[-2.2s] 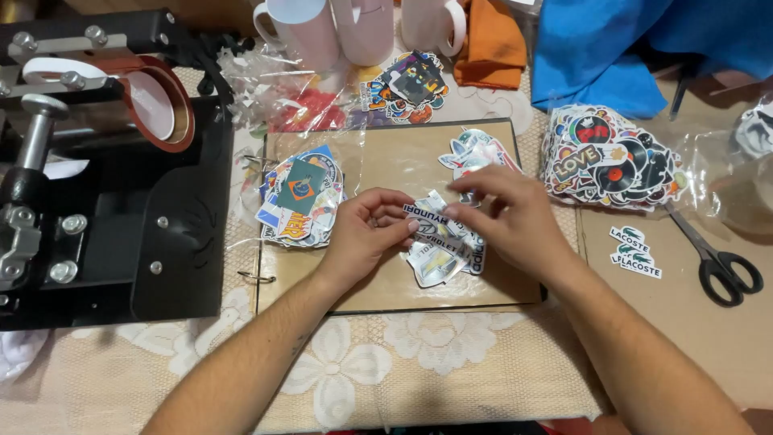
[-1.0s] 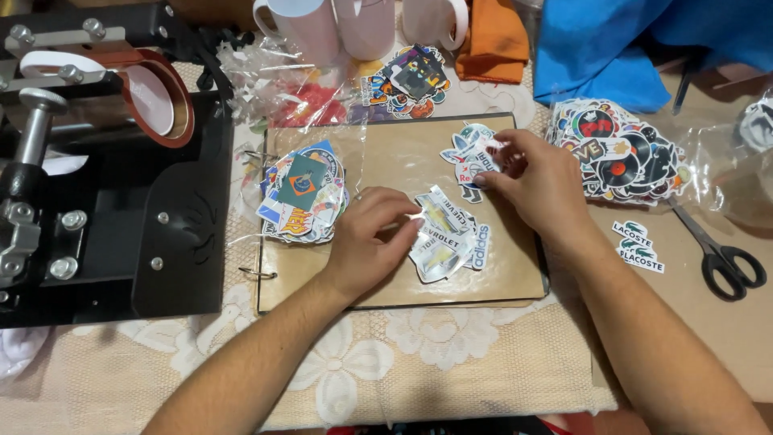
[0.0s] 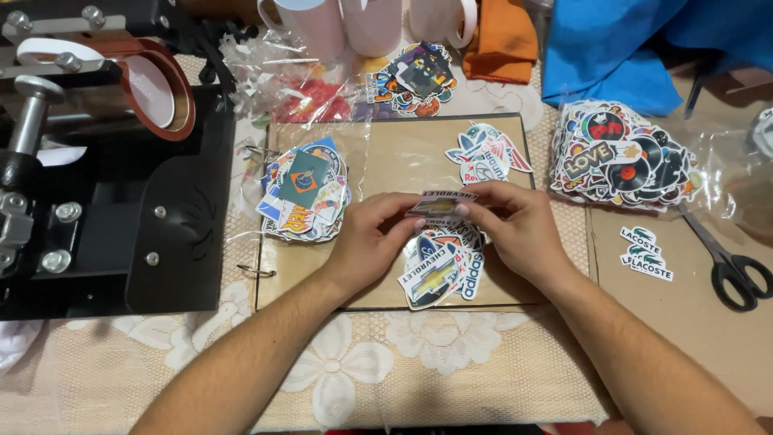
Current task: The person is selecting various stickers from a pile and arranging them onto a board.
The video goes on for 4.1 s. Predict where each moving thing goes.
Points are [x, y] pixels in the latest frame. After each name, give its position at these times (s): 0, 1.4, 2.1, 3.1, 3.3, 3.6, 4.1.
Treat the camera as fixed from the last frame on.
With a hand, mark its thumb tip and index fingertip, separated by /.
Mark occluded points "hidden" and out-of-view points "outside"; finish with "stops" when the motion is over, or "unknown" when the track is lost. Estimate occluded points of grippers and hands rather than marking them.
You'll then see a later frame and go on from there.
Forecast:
Chevrolet sticker: [442, 203] [493, 167] [493, 167] hidden hidden hidden hidden
Chevrolet sticker: [431, 277] [430, 252] [450, 215] [482, 172] stops
round green Starbucks sticker: hidden hidden hidden [476, 200] [493, 177] [495, 162] [493, 147]
oval Ford sticker: hidden hidden [415, 216] [432, 218] [431, 211] stops
left hand: [422, 221]/[427, 199] [436, 260]/[444, 207] [418, 224]/[416, 188] [412, 218]/[410, 205] [409, 215]/[408, 200] [409, 214]/[413, 199] [410, 213]/[416, 199]
right hand: [459, 207]/[458, 189] [442, 265]/[439, 225] [470, 204]/[471, 191] [470, 197]/[476, 172] [487, 176]/[494, 157] [500, 159]/[510, 144] [451, 213]/[451, 196]

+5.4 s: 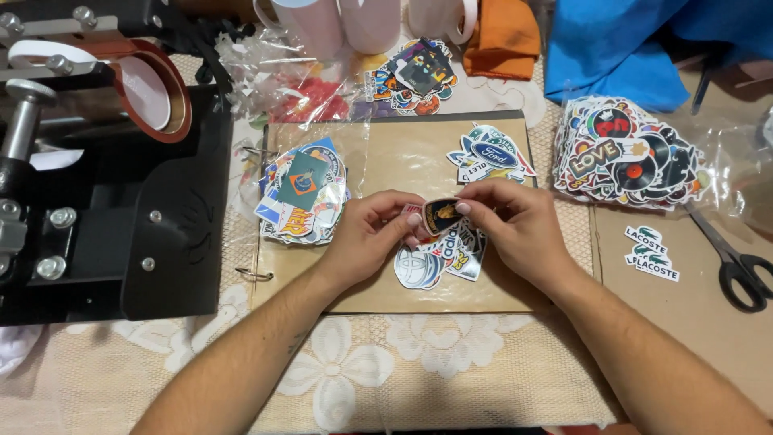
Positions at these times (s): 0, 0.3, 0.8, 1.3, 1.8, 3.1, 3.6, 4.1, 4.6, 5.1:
Lamborghini shield sticker: [442, 215] [474, 168] [495, 162] [495, 162] [495, 162] [495, 162] [495, 162] [495, 162] hidden hidden
Red Bull sticker: [413, 211] [414, 204] [419, 208] [470, 196] [662, 276] [657, 272] stops
Red Bull sticker: hidden [431, 213] [428, 219] [411, 204] [414, 208] [437, 215] [650, 265] [549, 205] [487, 148] [487, 148]
left hand: [419, 217]/[431, 203] [410, 206]/[414, 195] [410, 207]/[404, 198] [405, 203]/[399, 194] [404, 209]/[397, 202] [413, 212]/[418, 199] [410, 216]/[415, 205] [413, 217]/[418, 204] [418, 223]/[422, 203] [433, 240]/[435, 207]
right hand: [459, 204]/[457, 196] [496, 172]/[501, 158] [443, 213]/[438, 191] [486, 199]/[491, 187] [684, 281]/[692, 277] [457, 216]/[450, 190] [672, 269]/[679, 252] [566, 214]/[571, 186] [473, 194]/[476, 173] [445, 227]/[443, 218]

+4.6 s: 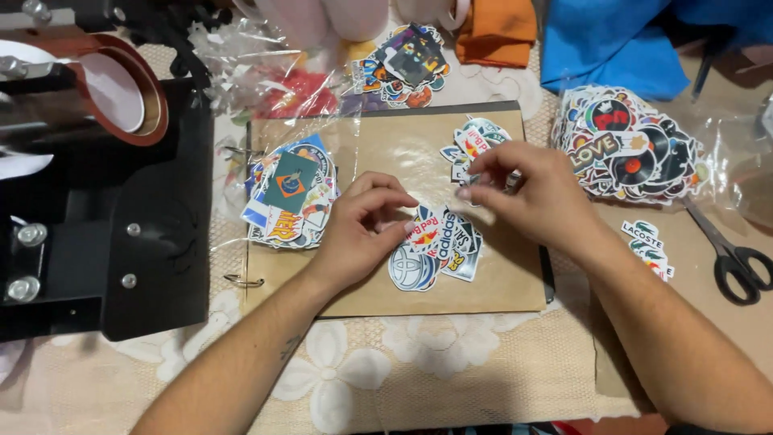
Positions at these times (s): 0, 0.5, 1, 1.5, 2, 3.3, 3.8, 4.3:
Red Bull sticker: [424, 230] [425, 222] [448, 195] [478, 155] [478, 155] hidden hidden hidden
Adidas trefoil sticker: [446, 236] [446, 236] [446, 236] [433, 229] [428, 211] [482, 142] stops
left hand: [411, 224]/[415, 204] [427, 241]/[428, 207] [413, 213]/[425, 210] [430, 252]/[436, 196] [407, 212]/[411, 186] [388, 206]/[390, 183] [399, 216]/[398, 196] [396, 209]/[397, 200]
right hand: [468, 193]/[470, 171] [439, 227]/[437, 218] [466, 195]/[465, 181] [449, 238]/[447, 204] [450, 216]/[446, 206] [427, 214]/[411, 195] [432, 209]/[427, 199] [435, 200]/[432, 192]

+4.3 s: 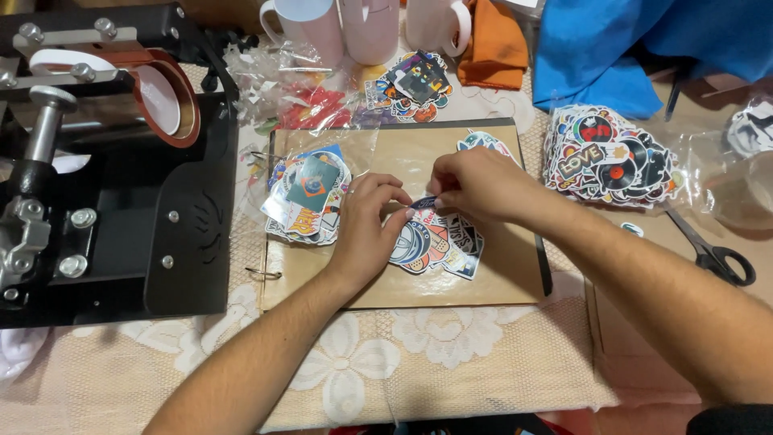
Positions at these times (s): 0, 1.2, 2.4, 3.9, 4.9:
oval Ford sticker: [425, 203] [603, 247] [450, 146] stops
Red Bull sticker: hidden [438, 208] [475, 157] [486, 160] [486, 160]
Toyota logo sticker: [408, 243] [408, 243] [408, 243] [459, 171] [483, 196]
left hand: [407, 208]/[408, 200] [420, 209]/[416, 200] [398, 208]/[407, 193] [462, 180]/[449, 163] [347, 226]/[338, 196]
right hand: [442, 201]/[439, 194] [633, 244]/[632, 228] [485, 169]/[483, 154] [479, 179]/[483, 169] [493, 177]/[504, 163]

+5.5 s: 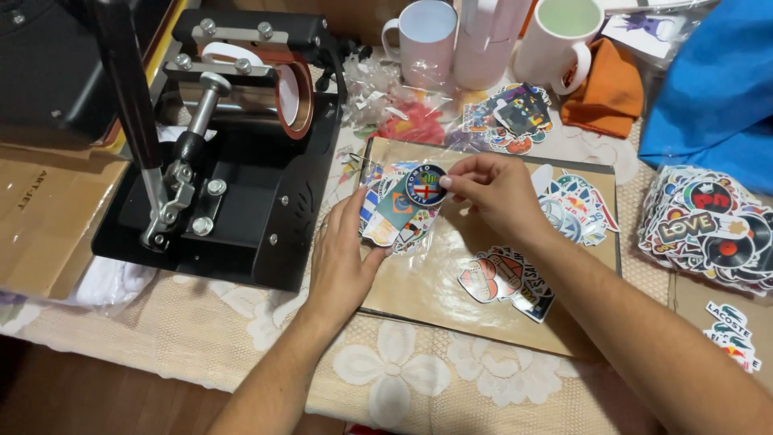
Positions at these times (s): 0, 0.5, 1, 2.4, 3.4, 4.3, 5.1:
round Alfa Romeo sticker: [426, 186] [423, 186] [412, 250] stops
left hand: [387, 254]/[362, 188] [407, 249]/[376, 202] [404, 248]/[406, 246] stops
right hand: [443, 184]/[447, 176] [442, 181]/[444, 171] [438, 148]/[448, 113] [466, 149]/[453, 174] [437, 190]/[432, 187] [420, 181]/[417, 172] [430, 173]/[424, 179]

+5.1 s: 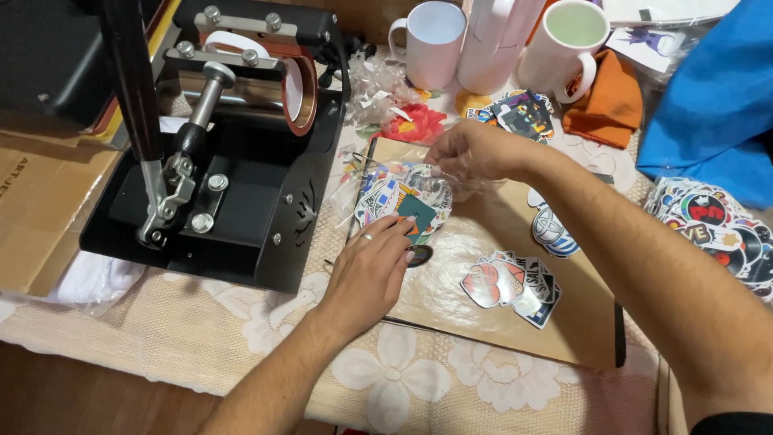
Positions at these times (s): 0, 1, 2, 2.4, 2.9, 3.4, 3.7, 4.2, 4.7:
round Alfa Romeo sticker: [419, 255] [416, 252] [421, 251] [418, 247] [417, 246] [477, 244] [491, 250] [488, 254] [487, 256]
round black-and-white portrait sticker: [429, 185] [440, 154] [477, 137] [451, 163] [464, 143] [498, 246] hidden hidden hidden
clear bag of stickers with green flag sticker: [402, 203] [401, 204] [411, 209] [410, 205] [406, 201] [420, 202] stops
left hand: [411, 254]/[409, 250] [408, 251]/[407, 247] [412, 249]/[411, 248] [411, 244]/[408, 242] [410, 243]/[407, 240] [470, 238]/[463, 229] [484, 247]/[472, 244] [474, 256]/[471, 249] [475, 259]/[472, 251]
right hand: [438, 174]/[431, 179] [444, 140]/[443, 128] [497, 130]/[494, 120] [467, 158]/[460, 153] [481, 137]/[478, 130] [510, 258]/[507, 247] [509, 259]/[509, 251] [506, 261]/[504, 256] [506, 264]/[504, 258]

